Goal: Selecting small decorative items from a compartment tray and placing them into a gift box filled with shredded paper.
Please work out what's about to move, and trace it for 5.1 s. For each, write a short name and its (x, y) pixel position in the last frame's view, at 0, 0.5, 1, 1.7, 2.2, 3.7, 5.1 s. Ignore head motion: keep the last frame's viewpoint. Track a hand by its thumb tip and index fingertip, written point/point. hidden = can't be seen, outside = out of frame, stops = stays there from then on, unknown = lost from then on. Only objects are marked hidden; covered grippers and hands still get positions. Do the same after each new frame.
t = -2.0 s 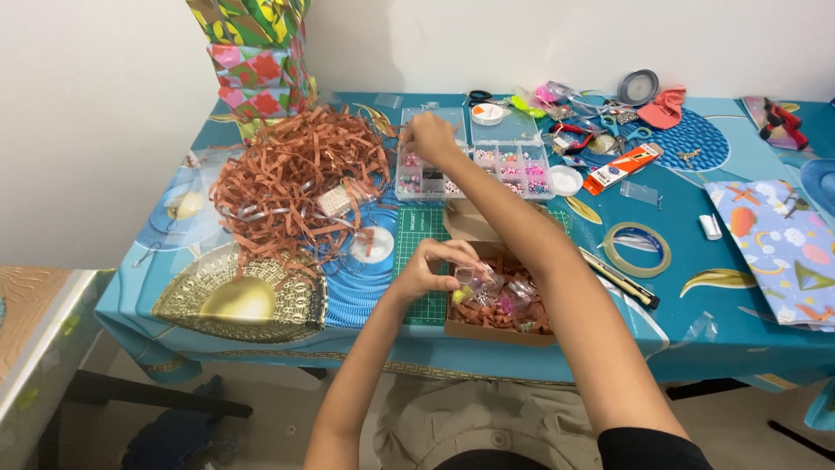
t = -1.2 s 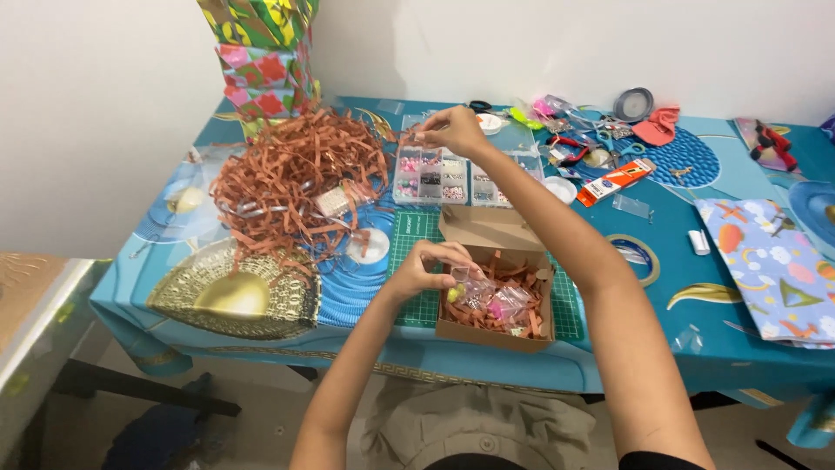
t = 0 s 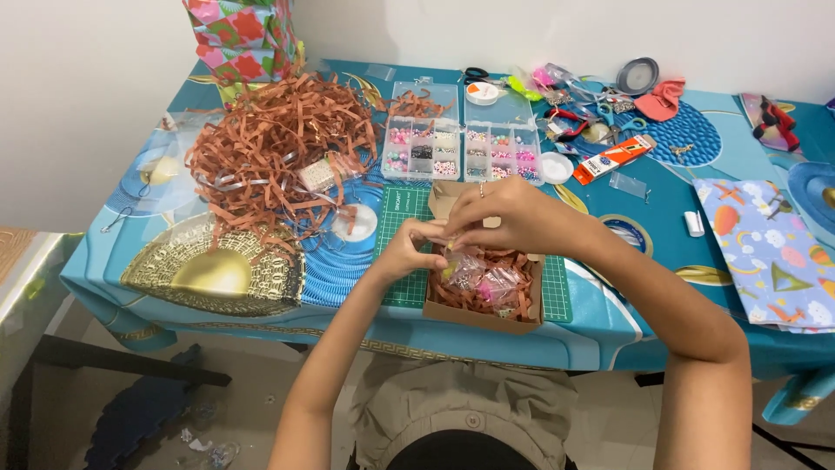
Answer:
small clear bag of yellow beads: (451, 265) (448, 265) (446, 267) (461, 260) (464, 257) (514, 302) (514, 302)
left hand: (458, 270)/(470, 244) (454, 267)/(465, 245) (456, 268)/(461, 252) (465, 248)/(474, 243) (462, 245)/(467, 240) (350, 181)/(332, 156) (348, 181)/(331, 145)
right hand: (455, 244)/(445, 238) (448, 256)/(435, 245) (446, 260)/(435, 247) (471, 247)/(468, 223) (474, 247)/(473, 216) (350, 220)/(352, 225) (381, 130)/(384, 128)

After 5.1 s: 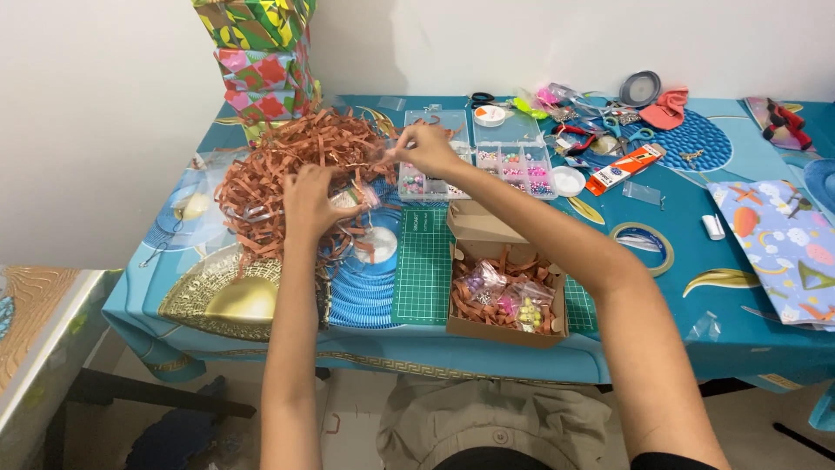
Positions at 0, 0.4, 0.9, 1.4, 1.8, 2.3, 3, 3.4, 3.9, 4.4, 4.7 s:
small clear zip bag for mint beads: (384, 155) (522, 167) (564, 235) (544, 234) (491, 152) (496, 211) (482, 215) (481, 207) (480, 216) (484, 210) (484, 209)
left hand: (360, 207)/(342, 174) (398, 386)/(439, 373) outside unknown
right hand: (388, 157)/(390, 155) (526, 168)/(530, 171) (583, 238)/(590, 245) (560, 235)/(564, 232) (500, 153)/(490, 148) (498, 207)/(501, 198) (490, 221)/(486, 213) (490, 211)/(488, 208) (486, 218)/(489, 217) (490, 207)/(486, 212) (488, 214)/(486, 211)

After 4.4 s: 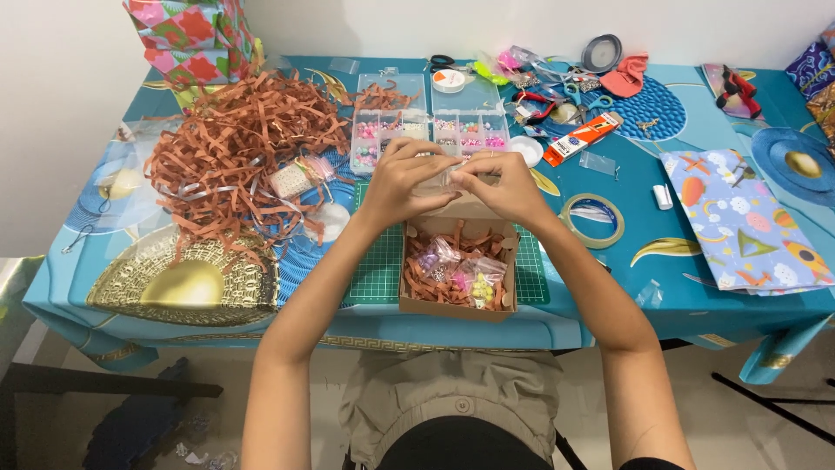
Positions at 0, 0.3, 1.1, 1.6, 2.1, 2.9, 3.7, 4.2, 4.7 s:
left hand: (455, 188)/(457, 162) (456, 187)/(457, 162) (449, 177)/(451, 189) (448, 179)/(437, 194) (449, 184)/(440, 164) (458, 181)/(453, 156) (464, 203)/(464, 178) (463, 198)/(464, 179) (462, 192)/(462, 167)
right hand: (454, 178)/(449, 183) (452, 185)/(449, 182) (453, 185)/(453, 183) (449, 187)/(452, 187) (454, 178)/(460, 181) (455, 174)/(458, 176) (468, 189)/(453, 197) (467, 190)/(467, 196) (469, 170)/(463, 175)

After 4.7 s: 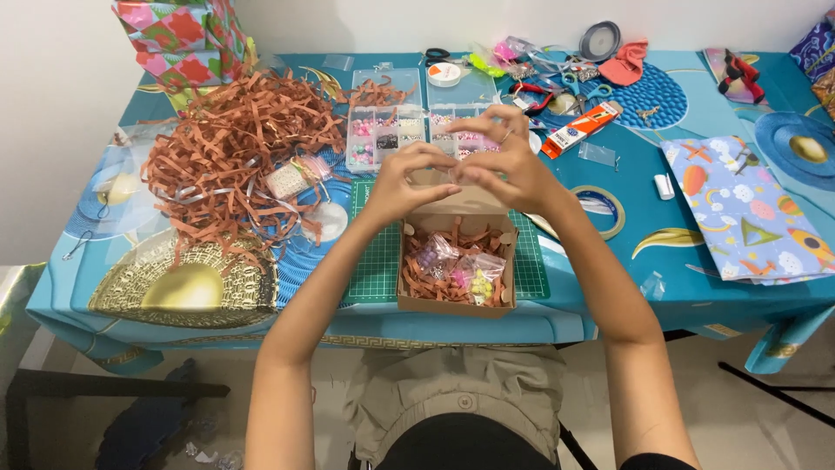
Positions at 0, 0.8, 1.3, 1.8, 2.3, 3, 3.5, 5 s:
small clear zip bag for mint beads: (454, 180) (436, 172) (432, 171) (430, 174) (430, 172) (428, 171) (425, 164) (419, 154)
left hand: (457, 190)/(456, 165) (448, 161)/(446, 148) (441, 152)/(443, 142) (439, 152)/(443, 143) (438, 150)/(444, 143) (436, 149)/(442, 143) (436, 150)/(437, 136) (424, 136)/(428, 125)
right hand: (463, 168)/(457, 173) (491, 120)/(486, 120) (489, 118)/(485, 121) (487, 120)/(485, 123) (486, 122)/(485, 124) (486, 110)/(482, 112) (479, 108)/(475, 108) (467, 116)/(464, 113)

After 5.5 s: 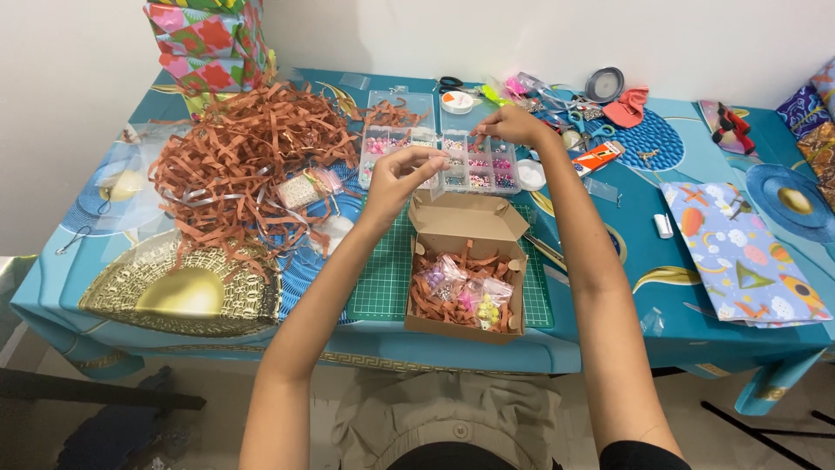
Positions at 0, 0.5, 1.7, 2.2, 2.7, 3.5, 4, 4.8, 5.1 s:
small clear zip bag for mint beads: (437, 179) (438, 180) (447, 184) stops
left hand: (445, 161)/(449, 151) (446, 161)/(449, 152) (455, 175)/(455, 156) (458, 188)/(458, 166) (461, 192)/(461, 168) (463, 194)/(463, 168) (457, 184)/(457, 159) stops
right hand: (476, 130)/(471, 141) (476, 139)/(476, 134) (465, 128)/(466, 123) (456, 169)/(449, 162) (458, 180)/(449, 166) (458, 179)/(448, 164) (471, 147)/(474, 143) (477, 138)/(473, 137) (478, 129)/(471, 129)

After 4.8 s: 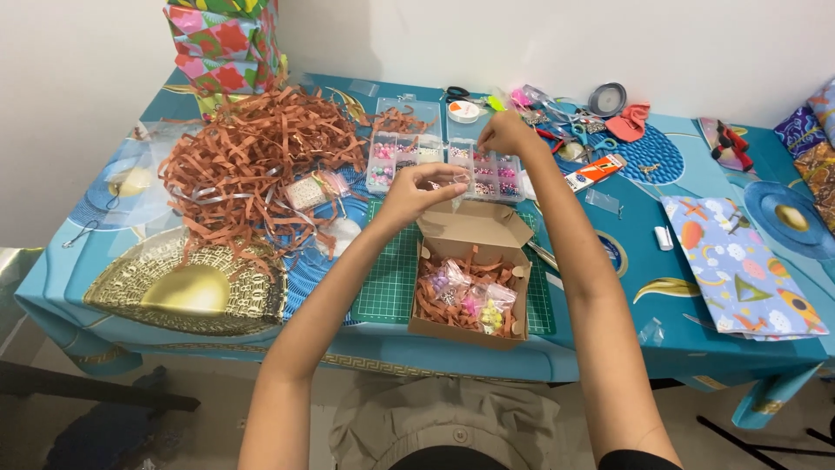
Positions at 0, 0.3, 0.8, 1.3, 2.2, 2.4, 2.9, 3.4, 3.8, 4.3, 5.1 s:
small clear zip bag for mint beads: (458, 195) (457, 194) (454, 189) (450, 190) (395, 155) (390, 152) (394, 156) (398, 169) (384, 167) stops
mint green bead: hidden hidden (472, 126) (451, 168) hidden hidden hidden hidden hidden hidden hidden
left hand: (468, 190)/(467, 168) (467, 188)/(468, 168) (455, 178)/(462, 172) (453, 181)/(459, 169) (386, 135)/(403, 122) (384, 132)/(398, 120) (390, 142)/(405, 132) (392, 157)/(413, 148) (373, 150)/(403, 141) (376, 145)/(405, 140) (386, 157)/(406, 149)
right hand: (481, 148)/(478, 147) (482, 139)/(476, 139) (471, 131)/(470, 125) (452, 168)/(443, 167) (400, 138)/(402, 136) (393, 135)/(386, 129) (388, 122)/(389, 121) (394, 102)/(393, 117) (399, 155)/(396, 155) (402, 154)/(403, 154) (390, 149)/(378, 145)

